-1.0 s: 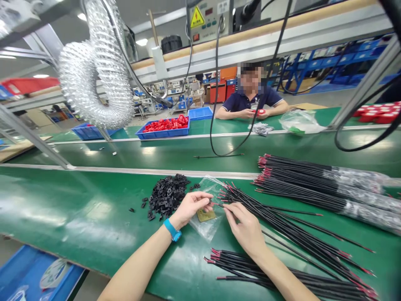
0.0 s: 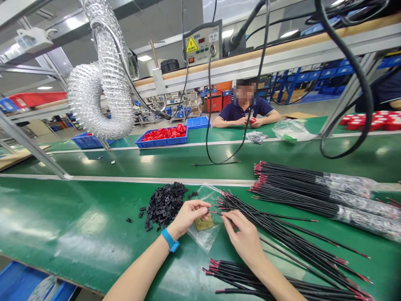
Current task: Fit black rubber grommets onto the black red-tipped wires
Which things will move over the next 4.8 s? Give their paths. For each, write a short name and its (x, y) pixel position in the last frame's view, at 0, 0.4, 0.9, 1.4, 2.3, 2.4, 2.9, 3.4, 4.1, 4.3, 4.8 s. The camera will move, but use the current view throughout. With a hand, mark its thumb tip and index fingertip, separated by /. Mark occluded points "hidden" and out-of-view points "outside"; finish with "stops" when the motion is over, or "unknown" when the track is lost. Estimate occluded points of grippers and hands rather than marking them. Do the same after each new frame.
black red-tipped wire: (268, 244) (272, 245) (292, 261) (298, 266) (273, 254) (272, 253) (277, 260) (284, 240) (284, 247) (278, 246) (278, 246)
black rubber grommet: (208, 209) (212, 213) (221, 223) (224, 224) (219, 220) (218, 220) (218, 221) (231, 208) (233, 214) (229, 219) (229, 219)
left hand: (208, 208)/(211, 206) (213, 215)/(212, 209) (218, 223)/(220, 223) (220, 226)/(222, 224) (219, 223)/(220, 217) (218, 224)/(219, 213) (218, 226)/(218, 206) (193, 201)/(196, 195) (187, 201)/(189, 204) stops
right hand: (226, 218)/(221, 216) (223, 220)/(219, 218) (225, 224)/(221, 230) (224, 225)/(221, 230) (223, 220)/(227, 235) (222, 221)/(227, 235) (220, 222)/(220, 231) (238, 211)/(234, 208) (237, 217)/(236, 220) (230, 243)/(232, 242) (232, 268)/(235, 267)

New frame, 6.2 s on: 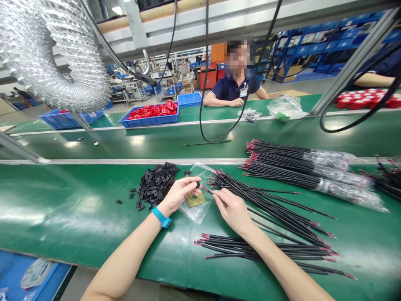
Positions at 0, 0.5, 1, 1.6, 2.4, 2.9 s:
black rubber grommet: (198, 184) (200, 186) (206, 194) (211, 197) stops
left hand: (197, 184)/(201, 179) (200, 187)/(203, 182) (206, 195)/(210, 190) (208, 199)/(211, 181) stops
right hand: (217, 196)/(211, 194) (215, 197)/(211, 195) (216, 199)/(212, 196) (214, 198)/(212, 204) stops

